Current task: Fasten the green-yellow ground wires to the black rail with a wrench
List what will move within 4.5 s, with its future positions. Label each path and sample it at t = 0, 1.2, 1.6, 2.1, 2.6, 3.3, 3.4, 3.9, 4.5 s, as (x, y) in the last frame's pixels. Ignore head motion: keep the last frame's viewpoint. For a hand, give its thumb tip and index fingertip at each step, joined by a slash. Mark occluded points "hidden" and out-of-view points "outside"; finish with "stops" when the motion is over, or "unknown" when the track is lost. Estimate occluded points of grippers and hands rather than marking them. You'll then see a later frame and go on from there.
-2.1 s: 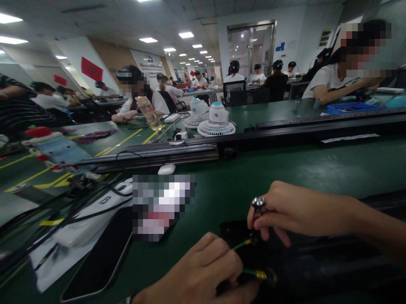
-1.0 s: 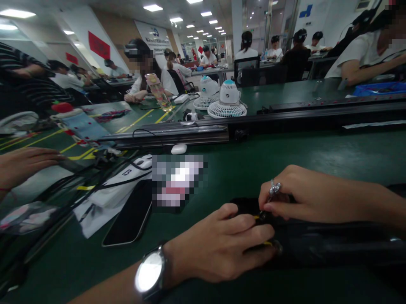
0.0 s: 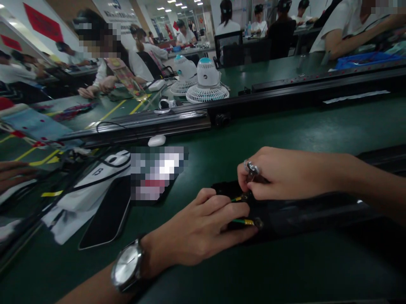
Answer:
small silver wrench: (252, 176) (250, 176) (251, 178) (255, 175) (252, 171) (251, 164) (250, 166) (251, 171) (252, 171)
left hand: (238, 231)/(257, 230) (238, 233)/(261, 229) (238, 236)/(260, 232) (239, 233)/(264, 231) (237, 231)/(259, 231) (237, 233)/(262, 232) (237, 231)/(266, 232) (238, 230)/(261, 229) (236, 227)/(264, 228)

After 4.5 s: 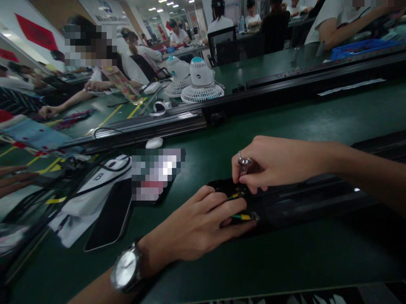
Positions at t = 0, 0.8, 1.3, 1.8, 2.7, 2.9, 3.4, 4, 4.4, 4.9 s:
small silver wrench: (244, 168) (246, 167) (250, 168) (252, 163) (242, 161) (244, 161) (246, 164) (248, 170) (248, 174) (245, 172)
left hand: (233, 223)/(259, 222) (231, 222)/(242, 220) (218, 219)/(233, 213) (211, 192)/(224, 187) (214, 195)/(227, 189) stops
right hand: (250, 181)/(242, 191) (252, 181)/(244, 192) (252, 181)/(244, 192) (250, 181)/(243, 190) (235, 182)/(237, 187) (236, 181)/(238, 187) (240, 184)/(239, 192) (241, 187)/(241, 196) (242, 190)/(243, 197) (238, 190)/(243, 195)

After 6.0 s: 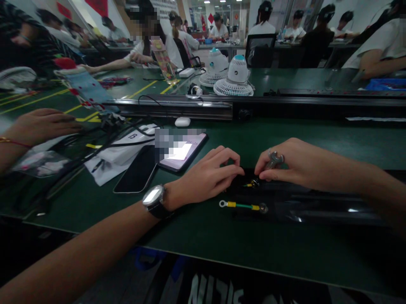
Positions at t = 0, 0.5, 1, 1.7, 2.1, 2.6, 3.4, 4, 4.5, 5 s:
small silver wrench: (272, 163) (273, 165) (278, 171) (276, 150) (274, 158) (273, 160) (271, 164) (282, 159) (267, 153) (267, 149)
left hand: (234, 176)/(244, 177) (231, 177)/(244, 178) (235, 189)/(244, 188) (227, 179)/(243, 180) (228, 179)/(243, 181) (227, 179)/(242, 181) (227, 178)/(242, 181) (228, 179)/(244, 180) (231, 179)/(243, 179) (253, 197)/(250, 191)
right hand: (261, 177)/(256, 179) (260, 176)/(255, 180) (264, 176)/(257, 183) (263, 164)/(258, 169) (264, 170)/(255, 175) (263, 171)/(253, 177) (261, 173)/(255, 176) (268, 176)/(261, 179) (258, 159)/(260, 161) (257, 152)/(260, 158)

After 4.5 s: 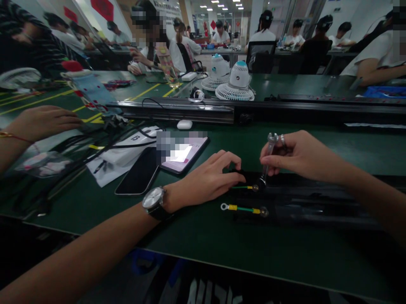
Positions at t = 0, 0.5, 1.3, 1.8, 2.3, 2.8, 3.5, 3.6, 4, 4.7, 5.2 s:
small silver wrench: (268, 157) (268, 153) (273, 139) (273, 147) (273, 149) (272, 150) (270, 150) (270, 150) (269, 147) stops
left hand: (232, 182)/(245, 182) (255, 200)/(252, 194) (272, 215)/(270, 192) (270, 216)/(273, 192) (266, 219)/(266, 214) (265, 217)/(265, 219) (268, 210)/(260, 214) (267, 210)/(260, 215) (264, 216)/(261, 215) (264, 220)/(254, 209) (264, 221)/(254, 208)
right hand: (260, 162)/(262, 164) (259, 156)/(262, 162) (261, 146)/(263, 156) (262, 151)/(264, 162) (263, 149)/(269, 166) (263, 149)/(270, 165) (261, 146)/(267, 159) (261, 146)/(265, 158) (260, 144)/(264, 158) (262, 141)/(262, 149) (262, 141)/(262, 150)

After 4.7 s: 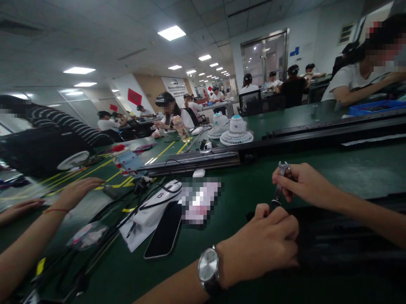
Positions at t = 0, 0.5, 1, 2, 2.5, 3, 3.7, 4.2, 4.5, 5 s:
small silver wrench: (280, 180) (281, 181) (281, 182) (299, 183) (296, 187) (296, 192) (291, 199) stops
left hand: (301, 264)/(287, 252) (302, 266)/(286, 251) (299, 263)/(288, 255) (297, 254)/(292, 256) (301, 271)/(299, 268) (257, 178)/(259, 181) (273, 206)/(276, 208) (279, 217)/(286, 218) stops
right hand: (274, 178)/(276, 185) (274, 179)/(276, 186) (274, 180)/(276, 186) (290, 176)/(289, 182) (297, 185)/(291, 188) (288, 188)/(287, 194) (280, 208)/(281, 215) stops

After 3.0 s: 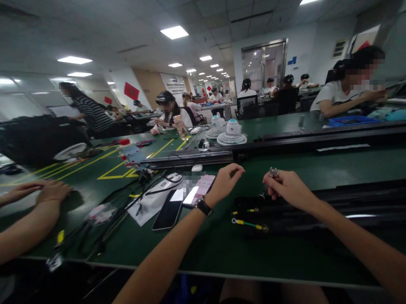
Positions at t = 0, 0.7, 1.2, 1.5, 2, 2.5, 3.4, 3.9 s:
left hand: (243, 172)/(245, 174) (254, 192)/(256, 195) (257, 200)/(262, 201) stops
right hand: (264, 178)/(264, 184) (258, 193)/(258, 198) stops

